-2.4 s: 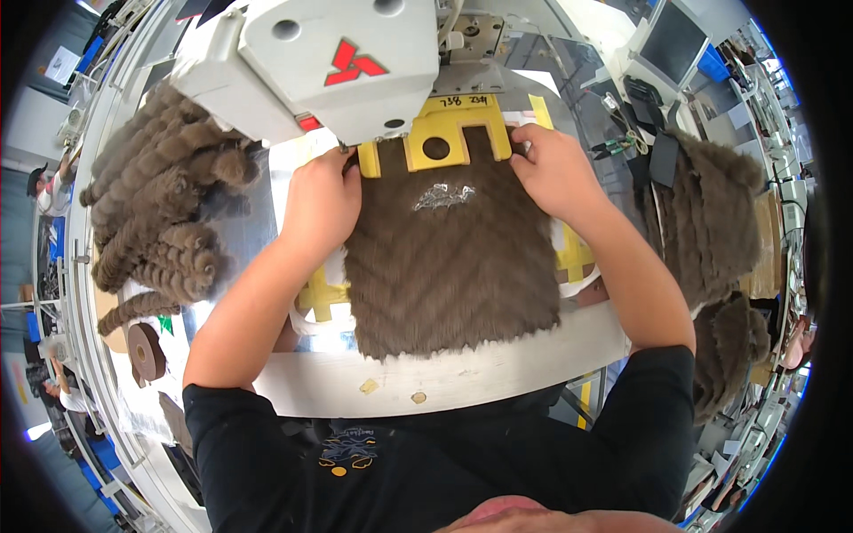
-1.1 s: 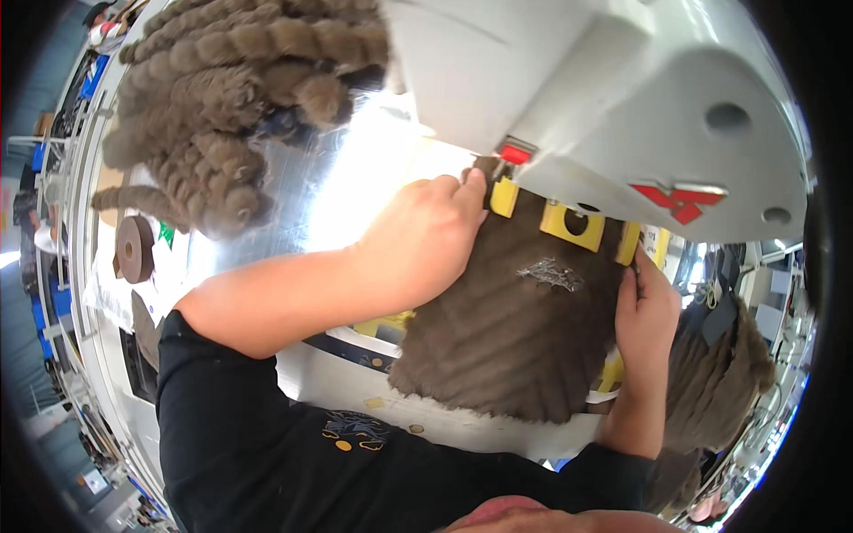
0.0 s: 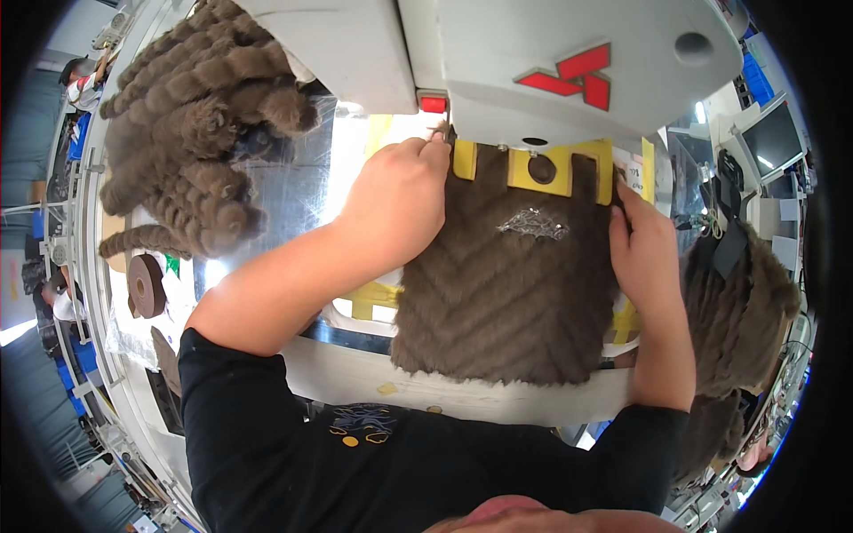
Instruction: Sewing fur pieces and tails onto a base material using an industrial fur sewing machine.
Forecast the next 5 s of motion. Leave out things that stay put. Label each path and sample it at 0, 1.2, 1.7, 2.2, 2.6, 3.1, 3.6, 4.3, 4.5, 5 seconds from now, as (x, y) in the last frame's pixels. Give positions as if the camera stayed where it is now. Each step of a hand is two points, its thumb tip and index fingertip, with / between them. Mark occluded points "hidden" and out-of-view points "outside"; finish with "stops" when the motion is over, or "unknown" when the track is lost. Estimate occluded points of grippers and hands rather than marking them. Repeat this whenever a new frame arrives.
brown twisted fur strip: hidden (210, 77) (57, 366) (481, 299) (512, 348) (509, 383) (520, 398) (532, 430) (535, 432) (546, 450)
left hand: (432, 170)/(434, 151) (176, 119)/(170, 83) unknown
right hand: (618, 209)/(616, 182) (611, 189)/(614, 159) (611, 321)/(656, 239) (524, 354)/(538, 356) (497, 381)/(528, 347) (511, 346)/(529, 330) (520, 347)/(526, 330) (550, 400)/(580, 390) (554, 404)/(577, 401) (562, 411)/(584, 412)

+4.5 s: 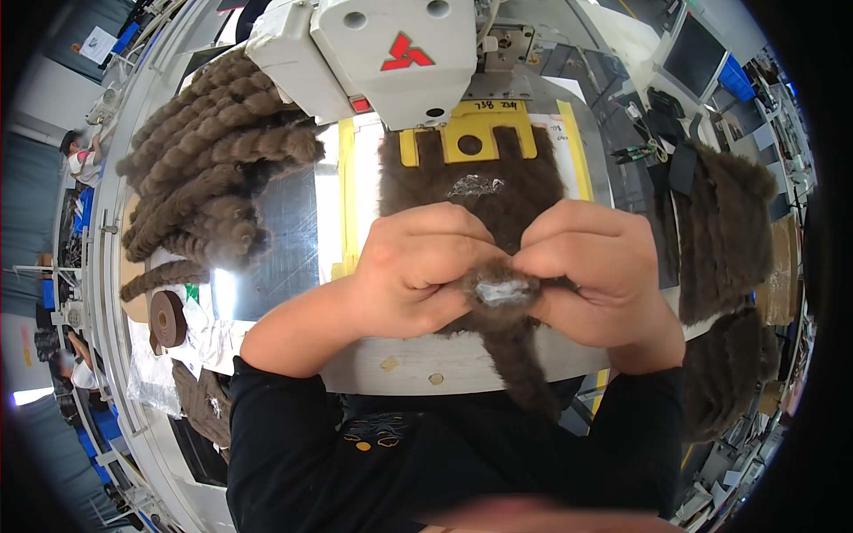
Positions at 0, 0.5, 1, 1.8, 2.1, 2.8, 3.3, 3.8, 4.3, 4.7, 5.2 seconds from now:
brown twisted fur strip: (504, 329) (513, 333) (520, 303) (457, 254) (442, 257) (438, 258) (446, 261) (457, 258) (456, 258) (460, 255) (456, 250)
left hand: (468, 282)/(501, 260) (493, 309)/(493, 272) (524, 298)/(497, 233) (419, 232)/(460, 188) (423, 204)/(446, 168) (414, 182)/(438, 151) (423, 181)/(433, 158) (424, 181)/(438, 158) (425, 185)/(441, 160) (432, 183)/(441, 160) (434, 187)/(440, 163)
right hand: (510, 296)/(512, 267) (517, 297)/(527, 279) (525, 253)/(540, 231) (449, 144)/(456, 139) (443, 150)/(445, 126) (446, 144)/(464, 129) (444, 141)/(459, 132) (444, 137)/(455, 128) (453, 123)/(455, 110) (489, 169)/(464, 157) (483, 172)/(461, 156)

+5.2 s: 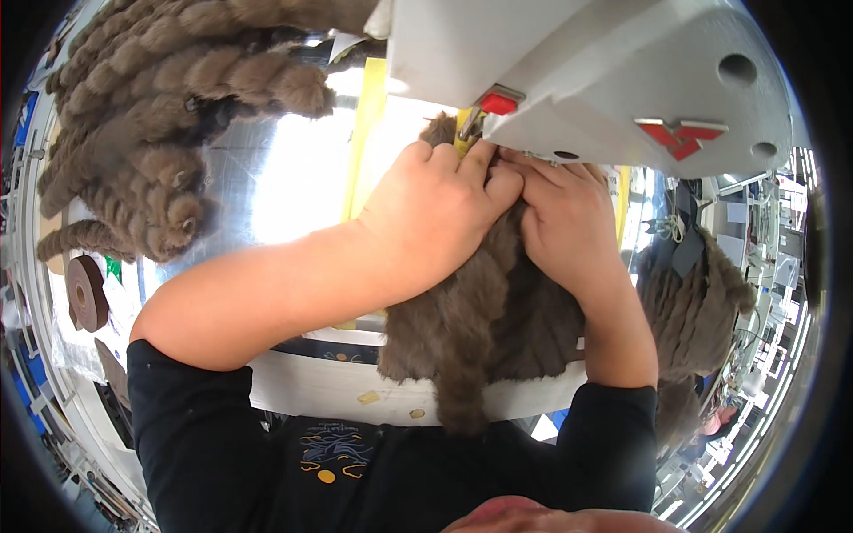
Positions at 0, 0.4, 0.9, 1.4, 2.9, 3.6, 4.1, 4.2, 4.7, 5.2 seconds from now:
brown twisted fur strip: (476, 286) (469, 285) (463, 288) (462, 285) (493, 290) (472, 284) (453, 294) (447, 292) (425, 281) (430, 288)
left hand: (470, 200)/(491, 175) (455, 200)/(487, 172) (455, 197)/(476, 173) (458, 196)/(482, 172) (473, 223)/(505, 201) (434, 204)/(485, 177) (425, 195)/(466, 162) (412, 194)/(462, 156) (387, 196)/(460, 148) (387, 204)/(455, 160)
right hand: (531, 200)/(511, 170) (524, 202)/(503, 166) (525, 200)/(508, 170) (532, 194)/(509, 165) (549, 161)/(539, 151) (533, 127)/(526, 98) (524, 186)/(496, 157) (521, 188)/(491, 157) (507, 191)/(485, 166) (510, 193)/(493, 184)

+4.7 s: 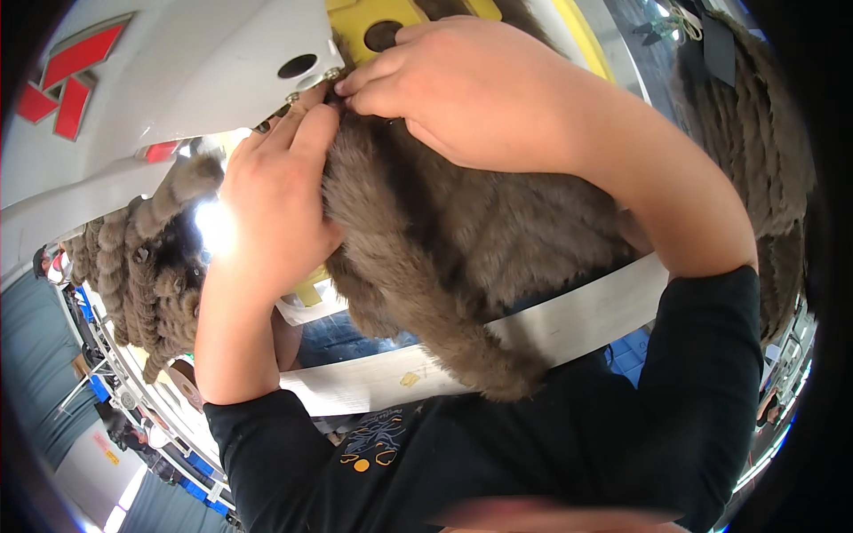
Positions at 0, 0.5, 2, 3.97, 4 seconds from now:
brown twisted fur strip: (386, 253) (390, 260) (396, 261) (271, 437) (272, 436)
left hand: (313, 196)/(328, 112) (314, 204)/(331, 127) (328, 234)/(342, 163) (336, 469)/(272, 478) (341, 468)/(280, 477)
right hand: (415, 109)/(380, 101) (410, 111)/(395, 114) (433, 150)/(402, 141) (316, 427)/(275, 438) (320, 427)/(278, 436)

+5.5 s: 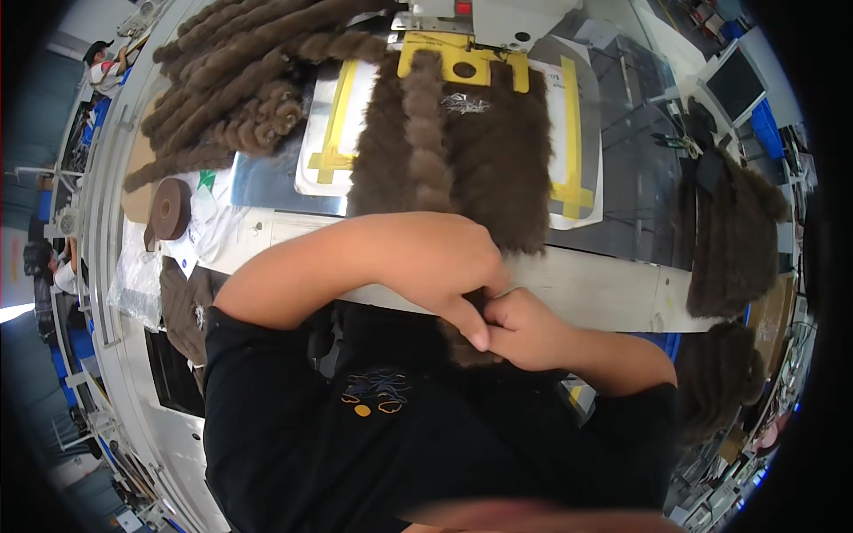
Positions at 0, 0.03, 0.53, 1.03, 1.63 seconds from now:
brown twisted fur strip: (429, 200) (428, 196) (430, 176) (440, 142) (437, 153)
left hand: (481, 334)/(476, 292) (472, 331)/(467, 291) (497, 279)/(497, 253) (498, 246)/(478, 219) (524, 158)/(539, 136)
right hand: (469, 334)/(482, 339) (473, 333)/(488, 338) (514, 281)/(535, 260) (503, 245)/(526, 212) (542, 101)/(545, 98)

